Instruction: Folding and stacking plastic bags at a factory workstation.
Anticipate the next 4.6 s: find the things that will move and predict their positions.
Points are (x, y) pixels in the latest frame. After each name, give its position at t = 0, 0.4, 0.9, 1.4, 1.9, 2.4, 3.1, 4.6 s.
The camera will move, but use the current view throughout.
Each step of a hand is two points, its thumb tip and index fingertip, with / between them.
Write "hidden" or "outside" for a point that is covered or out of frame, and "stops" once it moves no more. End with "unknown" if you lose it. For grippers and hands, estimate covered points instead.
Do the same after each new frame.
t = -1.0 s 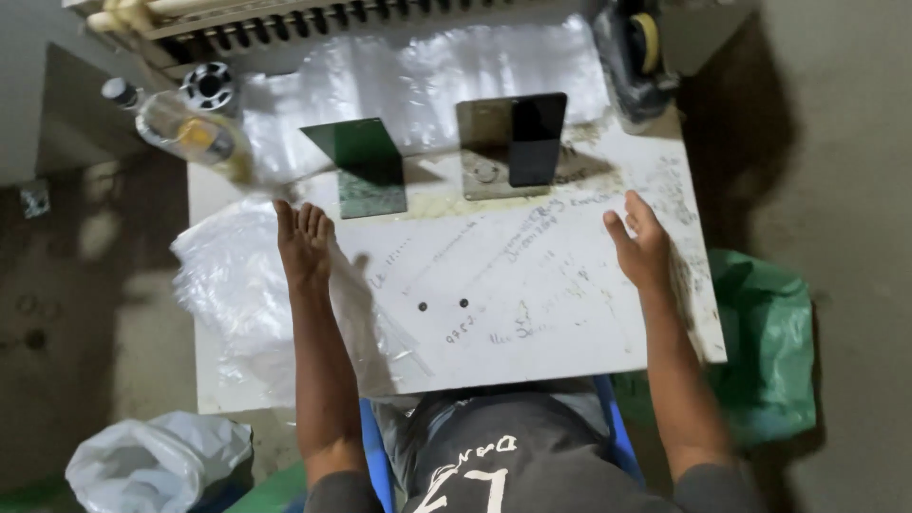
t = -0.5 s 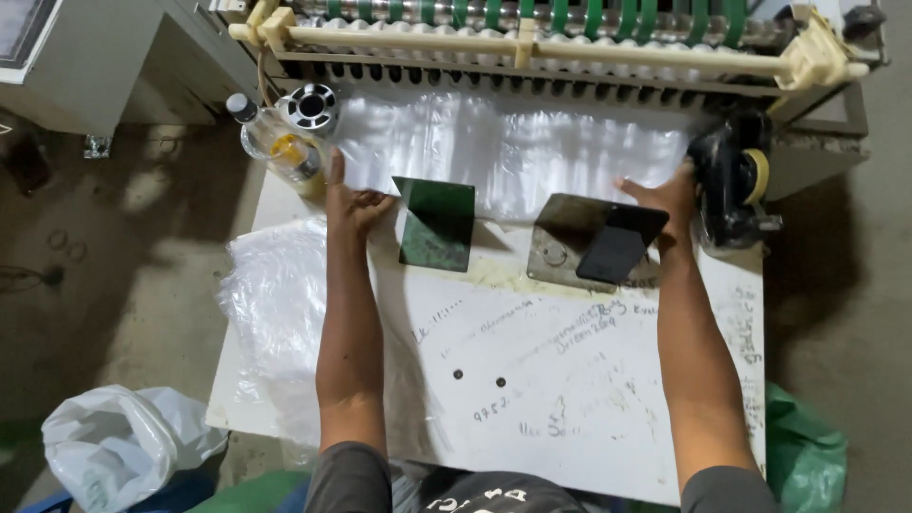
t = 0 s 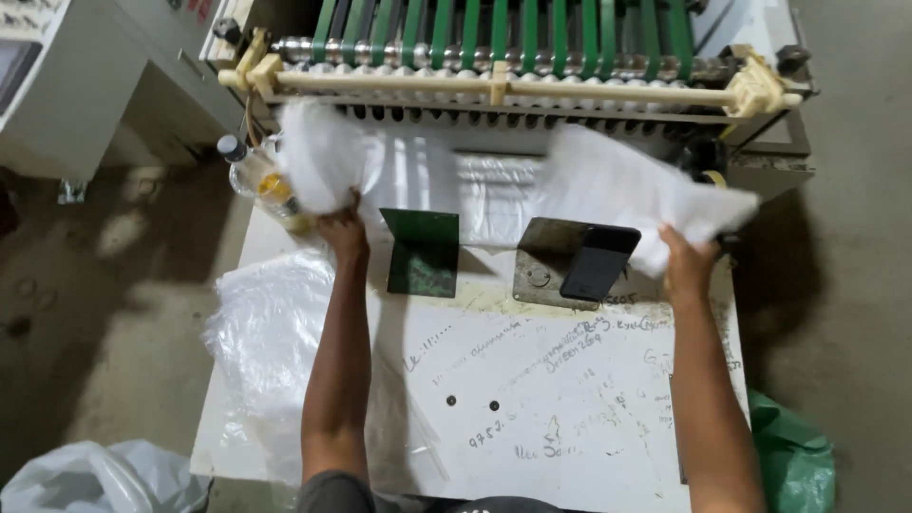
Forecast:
stack of translucent plastic bags: (353, 164) (381, 268) (512, 401) (536, 290) (514, 365) (502, 356) (492, 406) (595, 389)
stack of translucent plastic bags: (638, 192) (657, 337) (654, 357) stops
single clear plastic bag: hidden hidden hidden hidden hidden hidden (398, 441) (492, 365)
left hand: (350, 188)/(343, 183) (382, 321)/(365, 318) (469, 382)/(472, 371) (506, 349)/(501, 340) (471, 404)/(468, 417) (460, 349)/(438, 329) (407, 401)/(391, 380) (476, 356)/(473, 355)
right hand: (653, 227)/(677, 220) (649, 402)/(655, 369) (596, 393)/(551, 380) (545, 331)/(550, 316) (551, 416)/(570, 408) (521, 407)/(509, 369) (504, 415)/(501, 405) (603, 417)/(608, 398)

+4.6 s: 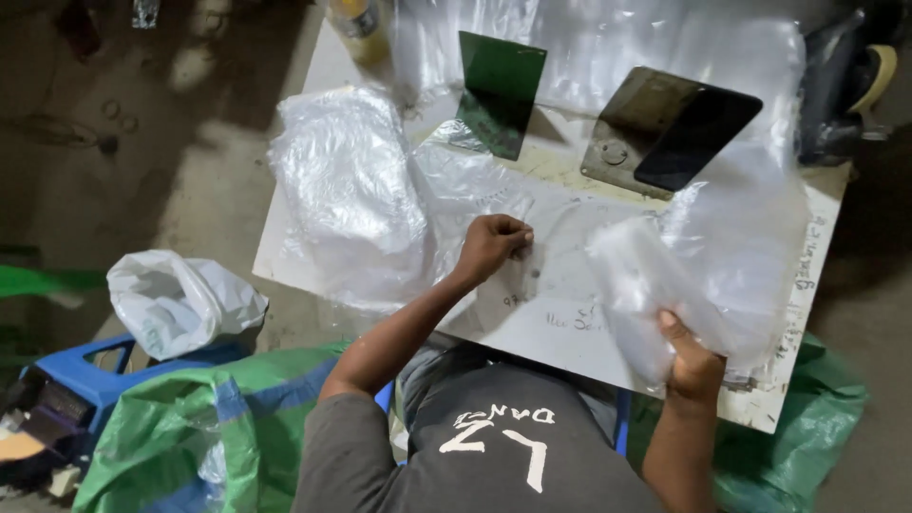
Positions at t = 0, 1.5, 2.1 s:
stack of translucent plastic bags: (653, 292) (558, 259) (560, 263)
single clear plastic bag: (549, 249) (562, 267) (574, 263)
left hand: (534, 237)/(530, 237) (613, 373)/(614, 366) (549, 260)/(541, 210)
right hand: (657, 316)/(667, 300) (598, 241)/(575, 242) (641, 240)/(641, 221)

